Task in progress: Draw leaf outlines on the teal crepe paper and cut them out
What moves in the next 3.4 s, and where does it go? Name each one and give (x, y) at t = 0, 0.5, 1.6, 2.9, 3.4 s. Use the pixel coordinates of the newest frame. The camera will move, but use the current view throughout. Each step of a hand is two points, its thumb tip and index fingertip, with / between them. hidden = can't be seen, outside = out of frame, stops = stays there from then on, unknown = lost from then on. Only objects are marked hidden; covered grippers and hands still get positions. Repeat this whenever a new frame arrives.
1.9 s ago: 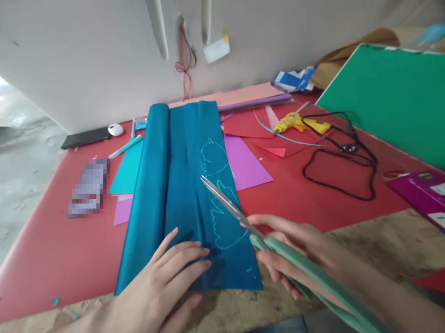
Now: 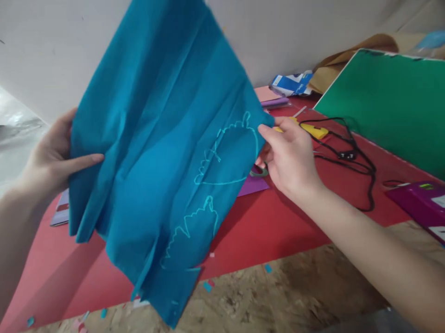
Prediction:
teal crepe paper: (167, 153) (194, 167) (174, 179) (169, 186) (171, 186)
left hand: (110, 158)/(94, 104) (168, 131)/(171, 126) (124, 243)/(144, 234) (120, 241)/(145, 233) (126, 241)/(146, 235)
right hand: (257, 125)/(264, 128) (248, 160)/(261, 163) (160, 229)/(149, 226) (163, 230)/(149, 231) (162, 231)/(149, 231)

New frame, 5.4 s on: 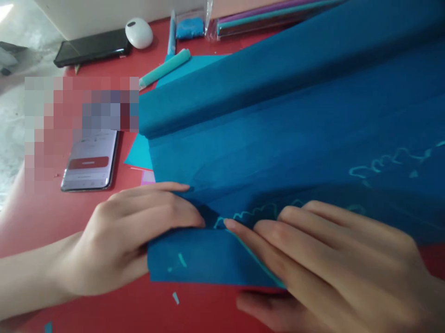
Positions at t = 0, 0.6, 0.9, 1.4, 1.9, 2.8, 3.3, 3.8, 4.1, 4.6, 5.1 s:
teal crepe paper: (299, 148) (326, 150) (307, 151) (291, 148) (292, 152) (280, 154) (281, 153) (300, 146) (374, 145) (343, 177) (336, 169)
right hand: (237, 273)/(226, 230) (255, 238)/(238, 238) (266, 267)/(228, 250) (260, 280)/(245, 266) (268, 264)/(228, 252) (246, 251)/(228, 251) (265, 255)/(234, 256) (280, 274)/(241, 262) outside/(262, 281) unknown

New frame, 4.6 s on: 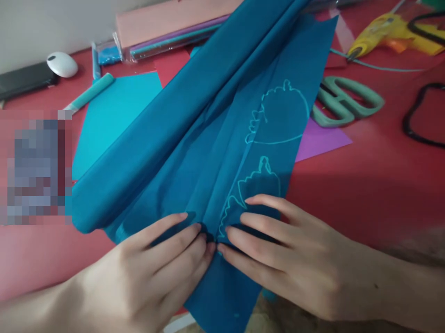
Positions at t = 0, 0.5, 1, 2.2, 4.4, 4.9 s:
teal crepe paper: (216, 153) (220, 148) (222, 148) (223, 151) (223, 153) (227, 151)
left hand: (186, 282)/(212, 253) (190, 275)/(213, 264) (193, 268)/(207, 267) (208, 250)/(212, 257) (186, 264)/(210, 261) (178, 276)/(204, 269)
right hand: (252, 268)/(219, 251) (248, 260)/(222, 260) (245, 260)/(216, 260) (249, 260)/(218, 261) unknown

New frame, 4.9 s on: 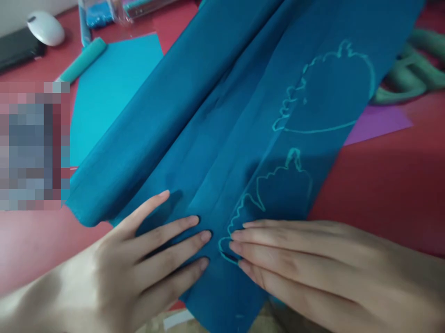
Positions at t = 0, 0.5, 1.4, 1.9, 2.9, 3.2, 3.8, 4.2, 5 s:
teal crepe paper: (240, 134) (258, 125) (203, 117) (267, 172) (249, 211) (260, 216) (270, 203) (261, 188) (283, 207)
right hand: (293, 294)/(236, 277) (295, 325)/(244, 303) outside/(357, 102) (223, 315)/(192, 317) (287, 94)/(278, 88) (309, 64)/(300, 63) (345, 51)/(331, 3) (309, 80)/(318, 29) (301, 94)/(263, 98)

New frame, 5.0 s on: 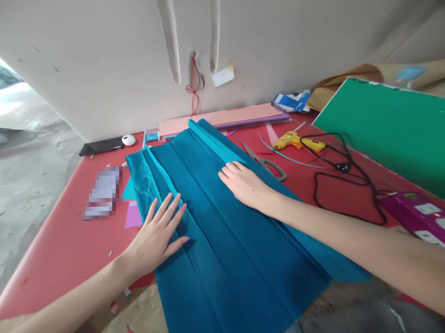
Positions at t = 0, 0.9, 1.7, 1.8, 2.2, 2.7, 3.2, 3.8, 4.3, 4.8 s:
teal crepe paper: (222, 222) (231, 226) (261, 200) (264, 199) (260, 206) (254, 218) (245, 236) (235, 221) (238, 226) (257, 217)
left hand: (185, 235)/(187, 206) (176, 191)/(188, 190) (215, 185)/(222, 189) (213, 202)/(218, 197) (203, 216)/(210, 208) (196, 201)/(201, 189) (196, 205)/(202, 188) (195, 204)/(199, 194) (196, 204)/(201, 189) (198, 193)/(202, 181)
right hand: (229, 180)/(220, 179) (228, 188)/(209, 183) (246, 159)/(240, 162) (246, 163)/(242, 163) (248, 170)/(248, 172) (243, 180)/(251, 186) (238, 198)/(219, 187) (230, 218)/(208, 201) (236, 203)/(221, 194) (250, 182)/(235, 172)

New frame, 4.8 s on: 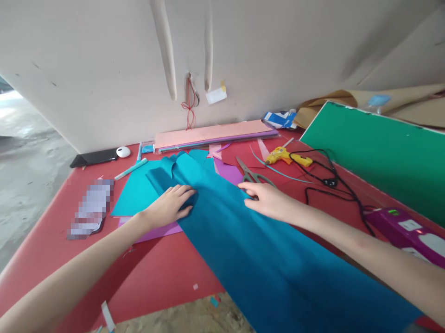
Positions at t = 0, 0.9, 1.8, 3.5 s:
teal crepe paper: (254, 236) (229, 227) (223, 228) (234, 250)
mint green marker: (131, 169) (131, 169) (135, 168) (217, 180)
left hand: (194, 209)/(197, 196) (191, 218)/(196, 203) (137, 170)/(133, 164) (170, 195)/(167, 185)
right hand: (246, 199)/(231, 188) (213, 239)/(195, 234) (214, 186)/(208, 182) (217, 206)/(211, 193)

